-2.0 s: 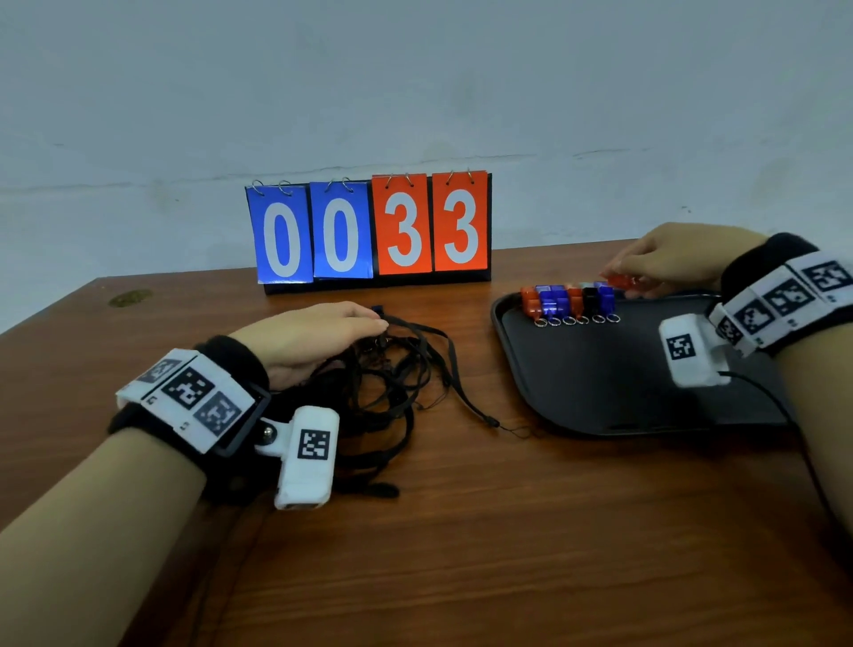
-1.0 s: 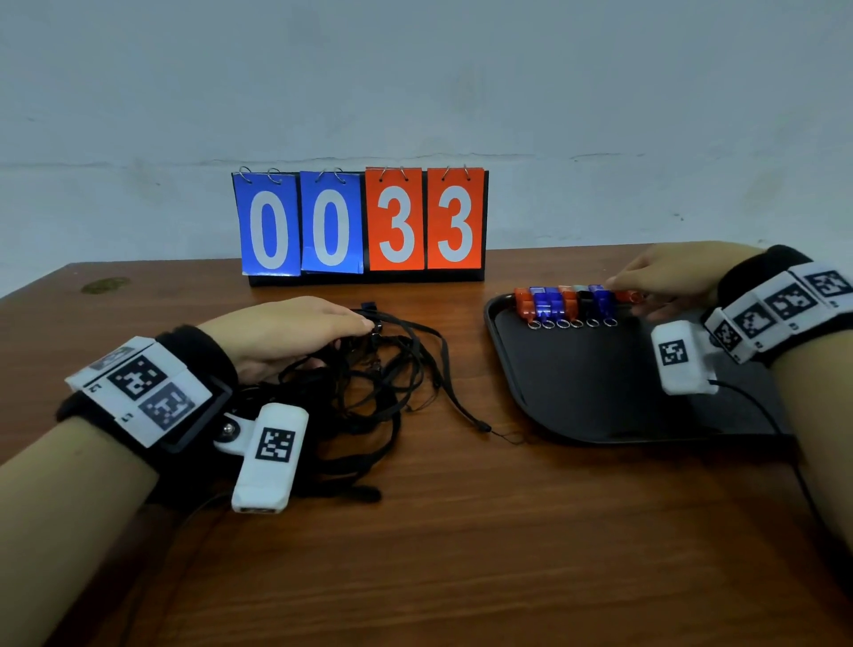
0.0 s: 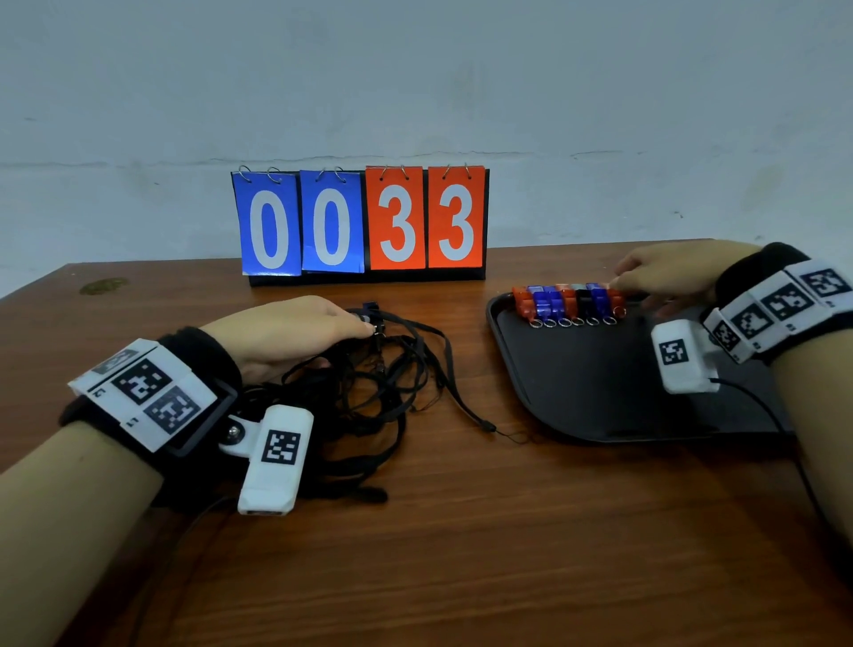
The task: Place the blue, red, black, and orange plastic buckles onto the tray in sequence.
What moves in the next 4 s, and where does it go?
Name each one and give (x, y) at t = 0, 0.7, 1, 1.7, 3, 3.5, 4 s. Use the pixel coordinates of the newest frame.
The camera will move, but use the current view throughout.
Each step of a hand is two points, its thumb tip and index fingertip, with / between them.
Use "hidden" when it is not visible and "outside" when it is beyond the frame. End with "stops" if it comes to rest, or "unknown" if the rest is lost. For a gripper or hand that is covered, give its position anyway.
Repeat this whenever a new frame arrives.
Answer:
black plastic whistle-like buckle: (372, 317) (415, 302) (430, 296) (440, 290) (627, 258) (634, 300) (636, 305)
left hand: (379, 323)/(383, 347) (398, 312)/(421, 309) (392, 298)/(431, 296) (396, 300)/(438, 268) (379, 314)/(407, 316) (382, 305)/(410, 308) (386, 315)/(412, 319)
right hand: (612, 286)/(615, 283) (501, 274)/(483, 272) (476, 297)/(453, 300) (470, 296)/(432, 277) (616, 254)/(611, 258) (620, 287)/(626, 298) (628, 287)/(635, 295)

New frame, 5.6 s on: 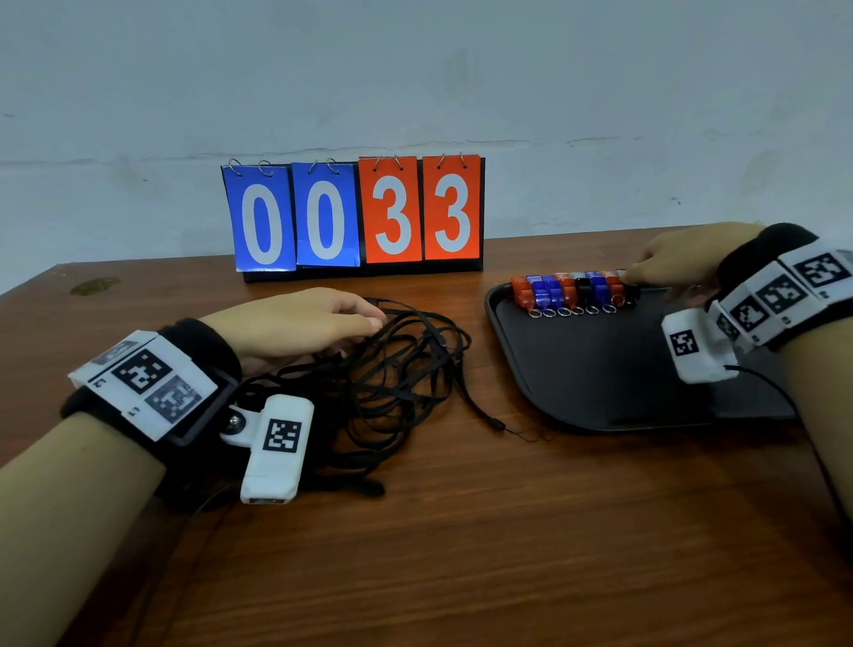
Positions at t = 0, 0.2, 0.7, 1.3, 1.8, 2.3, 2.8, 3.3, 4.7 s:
black plastic whistle-like buckle: hidden hidden hidden (349, 306) (406, 285) (422, 287) (443, 242) (494, 234) (652, 280)
left hand: (382, 319)/(393, 319) (376, 318)/(390, 336) (384, 331)/(392, 326) (360, 290)/(379, 298) (382, 287)/(396, 288) (402, 289)/(430, 278) (400, 283)/(436, 259) (393, 283)/(404, 314) (359, 344)/(345, 383)
right hand: (624, 274)/(648, 290) (618, 272)/(655, 291) (601, 275)/(630, 292) (596, 272)/(627, 290) (512, 236)/(504, 251) (479, 282)/(438, 270) (477, 269)/(436, 238) (511, 236)/(483, 226) (637, 261)/(639, 267)

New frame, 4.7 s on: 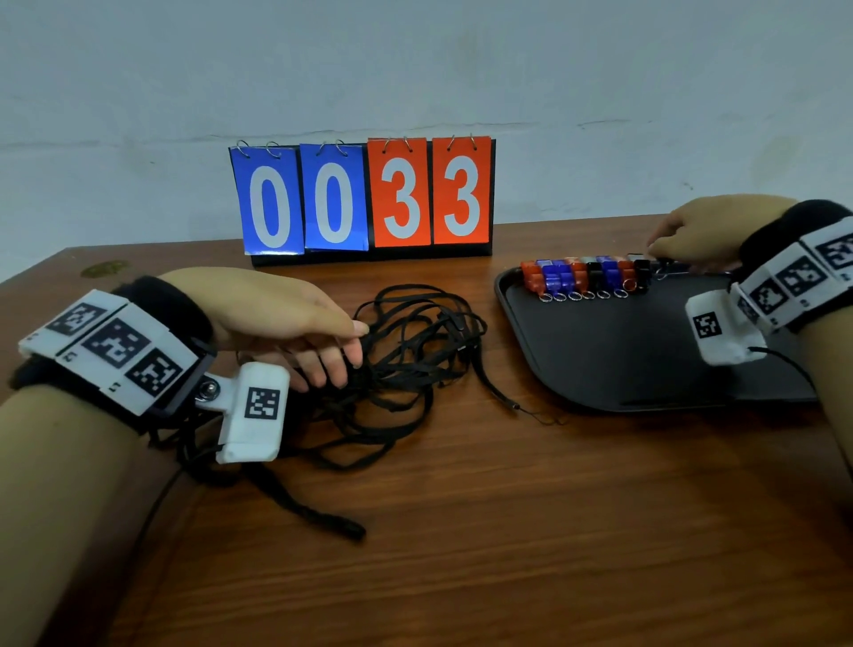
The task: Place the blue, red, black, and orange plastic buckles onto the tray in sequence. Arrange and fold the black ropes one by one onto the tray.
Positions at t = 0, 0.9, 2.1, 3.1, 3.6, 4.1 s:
black plastic whistle-like buckle: (665, 264) (663, 271) (658, 280) (657, 275) hidden hidden
tangled pile of black ropes: (386, 371) (389, 371) (389, 372) (390, 373) (386, 386) (387, 405)
left hand: (370, 325)/(356, 364) (375, 325)/(360, 364) (371, 325)/(359, 364) (372, 326)/(359, 366) (410, 319)/(405, 339) (426, 319)/(433, 356)
right hand: (651, 245)/(652, 251) (649, 256)/(670, 273) (645, 260)/(673, 277) (649, 260)/(659, 283) (498, 317)/(486, 344) (480, 376)/(491, 402)

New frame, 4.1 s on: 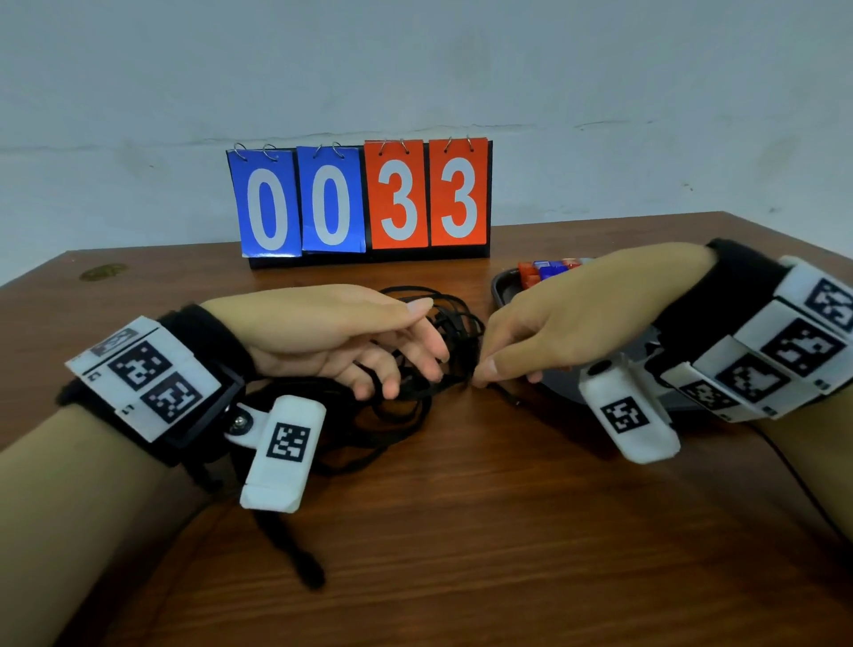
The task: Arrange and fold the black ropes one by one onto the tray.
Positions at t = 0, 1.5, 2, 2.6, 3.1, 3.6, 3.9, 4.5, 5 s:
black lanyard rope: (481, 378) (443, 292) (429, 260) (422, 289) (437, 288) (459, 273) (470, 281) (536, 276) (573, 308)
tangled pile of black ropes: (380, 407) (366, 385) stops
left hand: (419, 320)/(427, 358) (431, 324)/(439, 332) (412, 246)/(410, 266) (386, 197)/(331, 245) (369, 202)/(316, 241) (406, 266)/(371, 303) (407, 308)/(396, 322) (430, 293)/(411, 327) (412, 303)/(419, 333)
right hand: (472, 378)/(485, 405) (458, 265)/(427, 257) (449, 274)/(481, 317) (468, 311)/(452, 362) (472, 299)/(499, 343) (526, 251)/(520, 296) (535, 251)/(553, 284) (588, 233)/(597, 259) (638, 276)/(656, 294)

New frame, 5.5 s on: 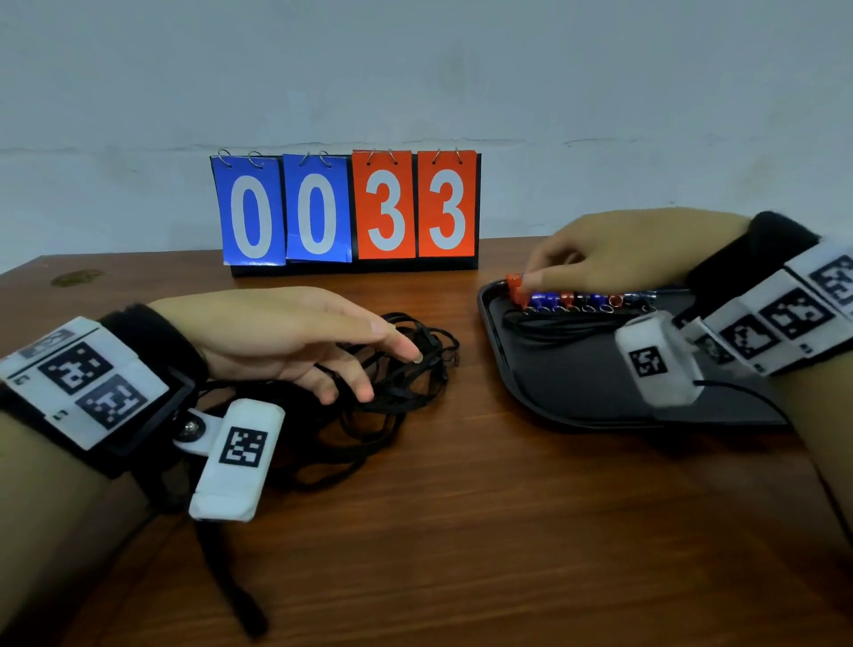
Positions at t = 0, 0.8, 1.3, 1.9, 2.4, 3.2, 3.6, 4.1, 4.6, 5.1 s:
black lanyard rope: hidden hidden (417, 362) (421, 332) (405, 273) (391, 199) (383, 224) (361, 180) (338, 221) (325, 253)
left hand: (421, 337)/(417, 358) (402, 339)/(423, 370) (394, 323)/(421, 349) (398, 334)/(422, 354) (390, 277)/(401, 290) (357, 235)/(359, 280) (351, 236)/(349, 243) (330, 185)/(334, 234) (250, 113)/(262, 205) (246, 106)/(267, 236)
right hand: (520, 282)/(527, 298) (455, 350)/(434, 366) (443, 351)/(428, 344) (432, 323)/(441, 356) (446, 271)/(469, 303) (472, 158)/(468, 190) (446, 218)/(436, 258) (428, 254)/(442, 291) (424, 298)/(424, 336) (410, 328)/(417, 365)

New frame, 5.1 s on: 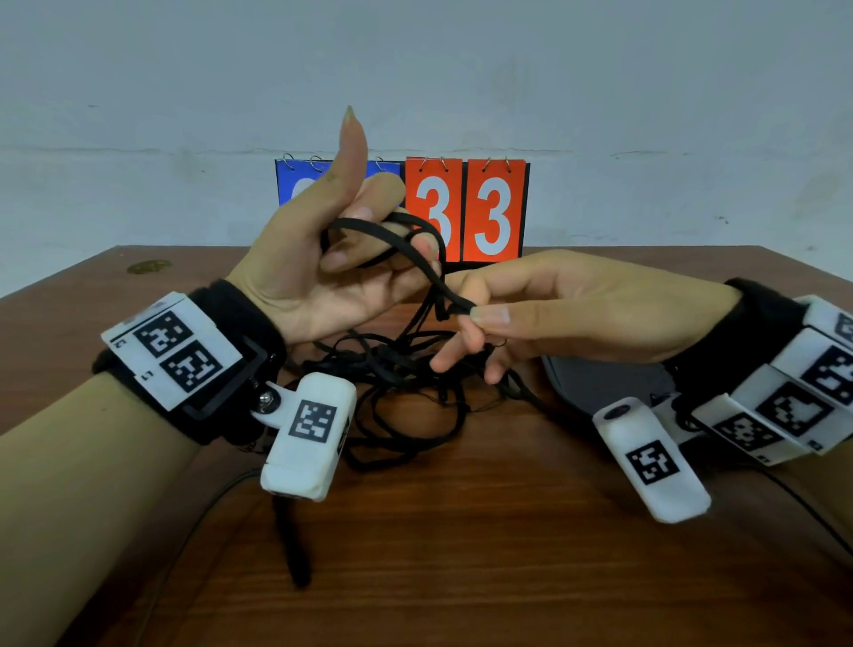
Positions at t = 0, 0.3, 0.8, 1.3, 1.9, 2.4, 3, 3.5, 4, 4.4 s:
black lanyard rope: (407, 247) (422, 259) (413, 223) (450, 196) (449, 211) (463, 234) (445, 230) (437, 224) (442, 226) (440, 234)
tangled pile of black ropes: (400, 380) (400, 380) (431, 370) (438, 357) (442, 382) (447, 379) (432, 381) (432, 391) stops
left hand: (347, 114)/(358, 229) (356, 129)/(365, 231) (329, 150)/(323, 193) (435, 278)/(434, 290) (434, 330)/(425, 328) (434, 321)/(397, 318) (433, 288)/(425, 291) (469, 305)/(477, 302) (469, 312)/(456, 319) (418, 252)/(393, 277)
right hand: (477, 321)/(483, 355) (486, 322)/(490, 355) (493, 250)/(490, 280) (510, 208)/(482, 219) (494, 231)/(470, 225) (511, 215)/(482, 223) (503, 229)/(480, 238) (489, 243)/(462, 255) (489, 256)/(460, 262) (496, 234)/(473, 246)

